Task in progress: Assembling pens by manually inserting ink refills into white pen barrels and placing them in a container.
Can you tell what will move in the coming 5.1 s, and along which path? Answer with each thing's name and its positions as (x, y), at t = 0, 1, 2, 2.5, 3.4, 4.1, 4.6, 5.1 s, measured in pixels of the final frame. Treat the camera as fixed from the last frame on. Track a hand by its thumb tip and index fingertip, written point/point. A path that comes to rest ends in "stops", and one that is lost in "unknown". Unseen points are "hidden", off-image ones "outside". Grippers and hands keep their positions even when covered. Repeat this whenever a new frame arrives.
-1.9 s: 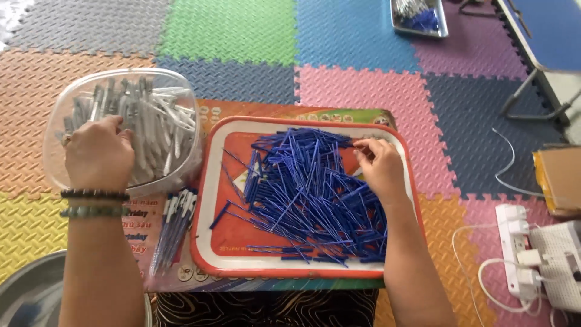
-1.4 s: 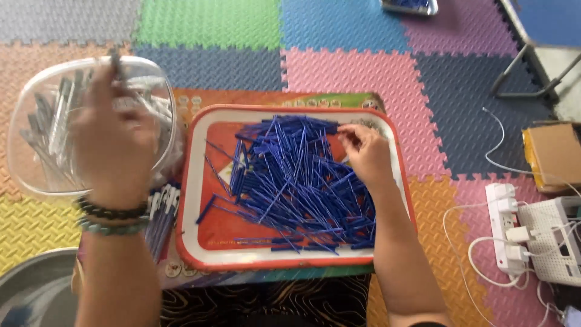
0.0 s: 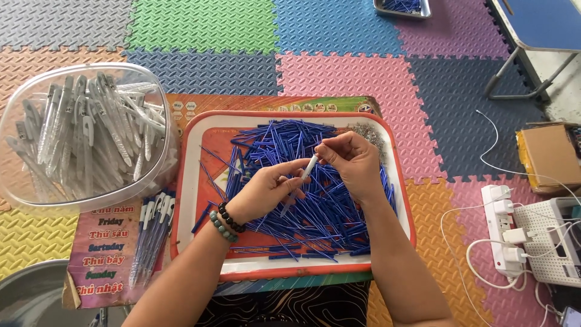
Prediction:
clear pen barrel with white clip: (300, 183) (289, 173) (295, 184) (296, 182) (285, 173) (290, 179) (293, 178) (293, 183)
thin blue ink refill: hidden hidden (344, 135) (316, 156) hidden hidden hidden hidden
short blue pen plunger: hidden hidden hidden hidden (328, 130) (319, 147) (323, 149) (321, 151)
left hand: (297, 182)/(309, 159) (286, 167)/(294, 144) (293, 180)/(305, 161) (295, 181)/(306, 161) (284, 167)/(291, 146) (289, 176)/(299, 156) (292, 179)/(303, 162) (295, 178)/(306, 162)
right hand: (320, 148)/(326, 143) (336, 141)/(338, 139) (362, 124)/(375, 108) (320, 145)/(327, 133) (330, 135)/(328, 133) (331, 136)/(328, 134) (327, 141)/(335, 136) (328, 141)/(328, 136)

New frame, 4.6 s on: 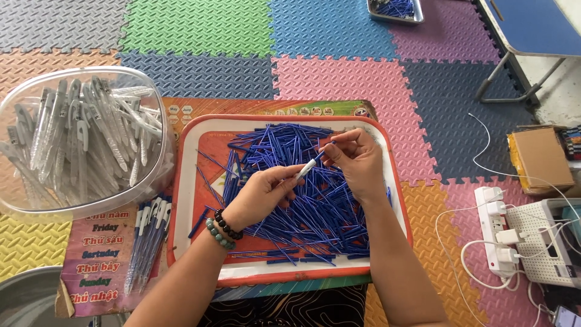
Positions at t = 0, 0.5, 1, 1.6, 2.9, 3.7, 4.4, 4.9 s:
clear pen barrel with white clip: (292, 183) (293, 187) (293, 187) (295, 187) (155, 209) hidden hidden hidden
small metal spring: hidden hidden hidden hidden hidden hidden (354, 136) (341, 137)
left hand: (291, 183)/(303, 166) (294, 183)/(305, 166) (295, 183)/(306, 166) (296, 183)/(306, 166) (152, 217)/(149, 194) (147, 193)/(136, 180) (98, 132)/(83, 122) (288, 168)/(288, 157)
right hand: (326, 145)/(334, 140) (327, 145)/(327, 140) (326, 148)/(324, 147) (319, 155)/(319, 154) (349, 153)/(350, 150) (347, 150)/(352, 147) (362, 133)/(362, 133) (350, 140)/(348, 135)

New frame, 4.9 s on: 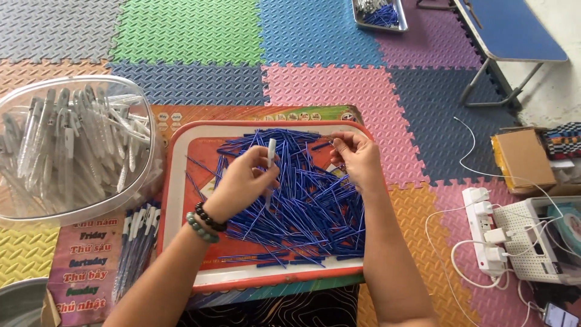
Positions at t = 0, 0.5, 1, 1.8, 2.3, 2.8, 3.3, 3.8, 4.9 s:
clear pen barrel with white clip: (271, 171) (270, 179) (282, 191) (265, 179) (275, 191) (283, 198) (282, 198) (279, 189) (282, 200)
thin blue ink refill: hidden hidden hidden hidden (336, 151) (326, 154) (301, 171) hidden hidden
small metal spring: (328, 138) (324, 142) (299, 162) hidden hidden hidden hidden hidden hidden
left hand: (276, 169)/(276, 158) (277, 175)/(276, 162) (287, 196)/(291, 173) (272, 178)/(271, 158) (278, 188)/(283, 171) (285, 200)/(293, 182) (285, 199)/(293, 180) (280, 191)/(287, 169) (283, 200)/(290, 180)
right hand: (337, 141)/(335, 137) (325, 142)/(330, 141) (303, 156)/(307, 152) (315, 151)/(312, 150) (341, 137)/(349, 124) (345, 137)/(351, 129) (308, 157)/(309, 153) (322, 156)/(322, 154) (319, 148)/(321, 139)

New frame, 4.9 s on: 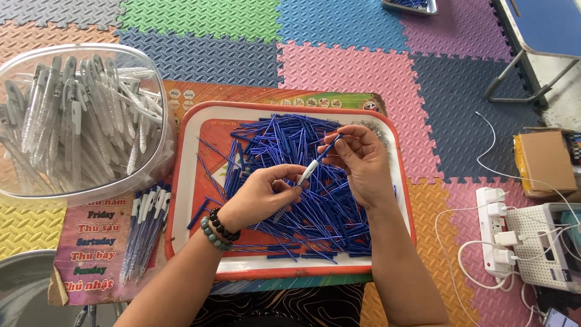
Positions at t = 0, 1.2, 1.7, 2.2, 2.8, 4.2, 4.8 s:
short blue pen plunger: (330, 148) (329, 153) (328, 156) (325, 154) (321, 155) (319, 158) (320, 160)
right hand: (340, 140)/(342, 130) (334, 146)/(334, 136) (334, 149)/(335, 141) (332, 147)/(329, 144) (324, 153)/(323, 151) (320, 148)/(319, 155) (322, 155)/(323, 157)

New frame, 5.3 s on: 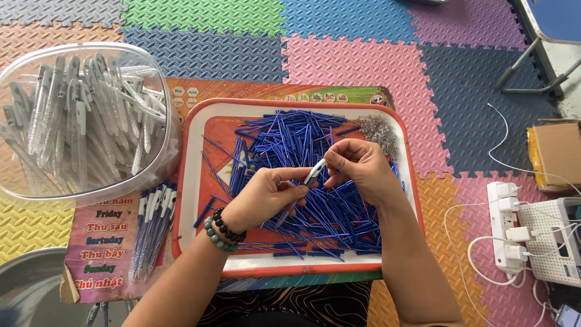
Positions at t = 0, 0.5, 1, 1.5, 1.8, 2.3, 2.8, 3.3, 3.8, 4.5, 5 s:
clear pen barrel with white clip: (300, 191) (302, 189) (301, 189) (293, 178) (291, 175) (146, 207) (162, 215) hidden hidden hidden hidden
clear pen barrel with white clip: hidden hidden hidden hidden hidden hidden hidden hidden (98, 115) (311, 175) (313, 188)
short blue pen plunger: (325, 159) (326, 155) (320, 151) (318, 147) (316, 145) hidden hidden hidden hidden hidden hidden
small metal spring: hidden hidden hidden hidden hidden hidden hidden hidden (362, 130) (340, 135) (331, 155)
left hand: (300, 191)/(308, 168) (301, 189)/(309, 167) (303, 179)/(310, 165) (297, 172)/(307, 155) (293, 170)/(304, 154) (151, 207)/(147, 193) (172, 209)/(164, 184) (68, 99)/(67, 87) (91, 130)/(92, 125) (315, 164)/(314, 146) (315, 181)/(321, 163)
right hand: (326, 151)/(329, 157) (328, 148)/(329, 151) (327, 146)/(325, 144) (326, 148)/(321, 145) (341, 136)/(337, 128) (359, 122)/(360, 118) (376, 144)/(378, 143) (363, 149)/(369, 152) (368, 139)/(365, 130) (339, 137)/(347, 129) (334, 147)/(339, 141)

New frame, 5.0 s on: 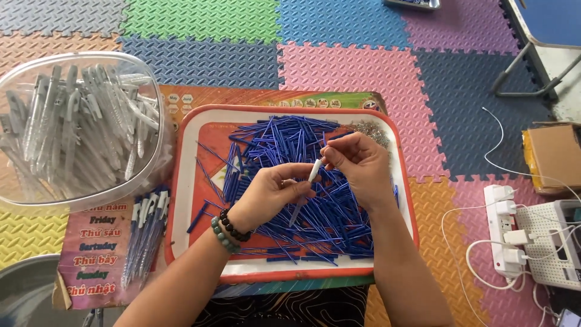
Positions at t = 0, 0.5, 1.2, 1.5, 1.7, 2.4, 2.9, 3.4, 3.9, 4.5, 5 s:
clear pen barrel with white clip: (305, 192) (304, 193) (298, 188) (294, 187) (293, 188) (292, 189) (299, 200) (301, 201) (297, 194) (297, 196) (299, 199)
thin blue ink refill: hidden hidden hidden hidden hidden (325, 145) (348, 139) (336, 148) hidden hidden hidden
short blue pen plunger: (339, 136) (339, 136) (339, 136) (339, 136) (339, 136) hidden hidden hidden (340, 140) (333, 139) (324, 150)
left hand: (307, 185)/(313, 166) (306, 186)/(313, 167) (299, 176)/(302, 143) (294, 175)/(295, 142) (294, 175)/(294, 143) (291, 173)/(293, 147) (303, 191)/(309, 162) (305, 193)/(312, 164) (300, 182)/(302, 149) (300, 184)/(305, 161) (302, 190)/(308, 167)
right hand: (325, 151)/(330, 144) (326, 153)/(331, 147) (344, 136)/(348, 136) (340, 139)/(335, 134) (340, 138)/(334, 134) (320, 152)/(326, 135) (365, 128)/(379, 111) (345, 139)/(358, 115) (350, 139)/(348, 135) (338, 135)/(348, 118) (329, 145)/(333, 131)

